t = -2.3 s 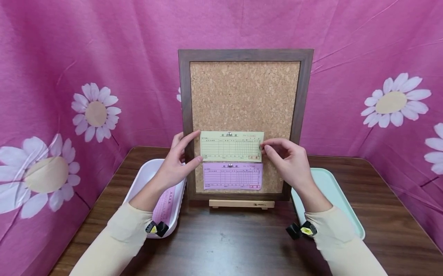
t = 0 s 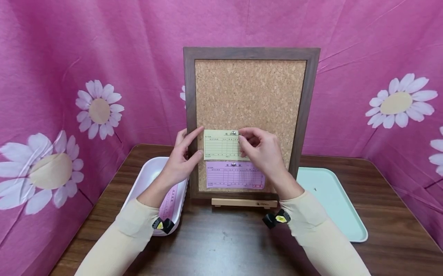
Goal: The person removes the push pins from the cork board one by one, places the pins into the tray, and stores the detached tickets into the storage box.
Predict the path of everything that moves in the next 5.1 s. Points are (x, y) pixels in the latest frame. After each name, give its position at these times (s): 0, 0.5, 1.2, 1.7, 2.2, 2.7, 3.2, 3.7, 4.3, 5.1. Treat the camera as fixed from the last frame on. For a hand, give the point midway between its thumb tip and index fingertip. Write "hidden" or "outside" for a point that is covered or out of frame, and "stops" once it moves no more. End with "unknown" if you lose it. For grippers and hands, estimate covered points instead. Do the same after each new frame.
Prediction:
left hand: (206, 140) (207, 140) (207, 139) (209, 144) (211, 149) (212, 147) stops

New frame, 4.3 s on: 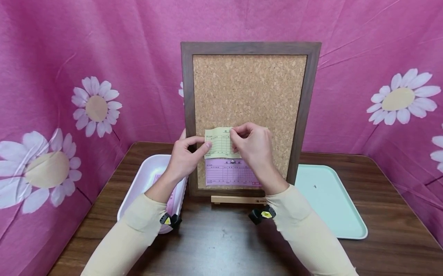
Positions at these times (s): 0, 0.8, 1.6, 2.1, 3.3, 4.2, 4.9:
small metal push pin: (232, 130) (230, 131) (231, 132) (232, 132) (237, 134) (249, 134) (258, 136)
left hand: (213, 144) (213, 143) (213, 143) (213, 143) (212, 144) (210, 142) (205, 140)
right hand: (237, 131) (238, 132) (238, 132) (238, 133) (244, 135) (256, 135) (265, 137)

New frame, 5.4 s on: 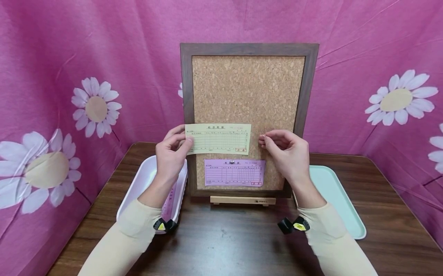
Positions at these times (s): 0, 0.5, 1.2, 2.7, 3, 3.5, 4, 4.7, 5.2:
yellow paper ticket: (218, 139) (208, 138) (194, 133) (169, 145) (164, 151) (157, 151) (148, 151) (142, 155) (143, 165)
small metal push pin: (263, 136) (268, 138) (279, 139) (296, 150) (300, 152) (303, 156) (310, 161) (313, 168) (315, 173)
left hand: (195, 137) (184, 134) (170, 132) (143, 137) (138, 138) (128, 139) (119, 137) (120, 139) (127, 144)
right hand: (270, 137) (276, 138) (287, 141) (306, 151) (310, 153) (314, 157) (320, 162) (324, 171) (324, 175)

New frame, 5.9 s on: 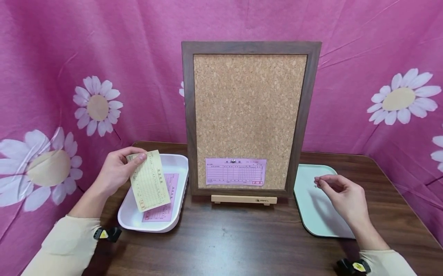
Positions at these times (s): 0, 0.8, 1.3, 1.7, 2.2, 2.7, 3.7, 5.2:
yellow paper ticket: (149, 181) (155, 185) (159, 187) stops
small metal push pin: (317, 179) (317, 187) (318, 190) (318, 190) (318, 189) (318, 198) stops
left hand: (149, 156) (160, 165) (164, 169) (164, 169) (167, 173) (166, 168) (168, 162) (196, 171)
right hand: (326, 182) (327, 188) (327, 192) (327, 194) (327, 191) (330, 184) (324, 173) (293, 168)

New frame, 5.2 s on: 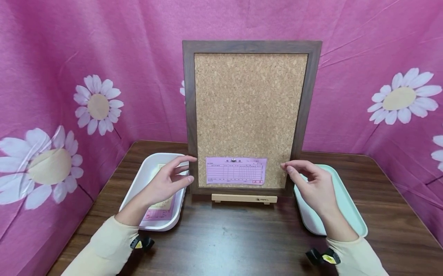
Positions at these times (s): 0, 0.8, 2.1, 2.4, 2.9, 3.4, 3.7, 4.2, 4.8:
left hand: (196, 170) (202, 171) (208, 173) (209, 173) (212, 172) stops
right hand: (293, 167) (285, 166) (274, 167) (272, 167) (262, 166) (258, 166) (257, 166) (255, 165) (253, 165)

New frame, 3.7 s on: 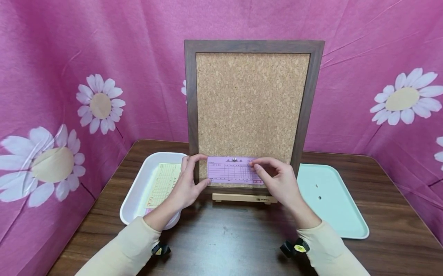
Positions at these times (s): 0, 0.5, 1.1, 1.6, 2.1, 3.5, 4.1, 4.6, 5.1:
right hand: (258, 166) (256, 165) (254, 165) (254, 165) (249, 165) (242, 163) stops

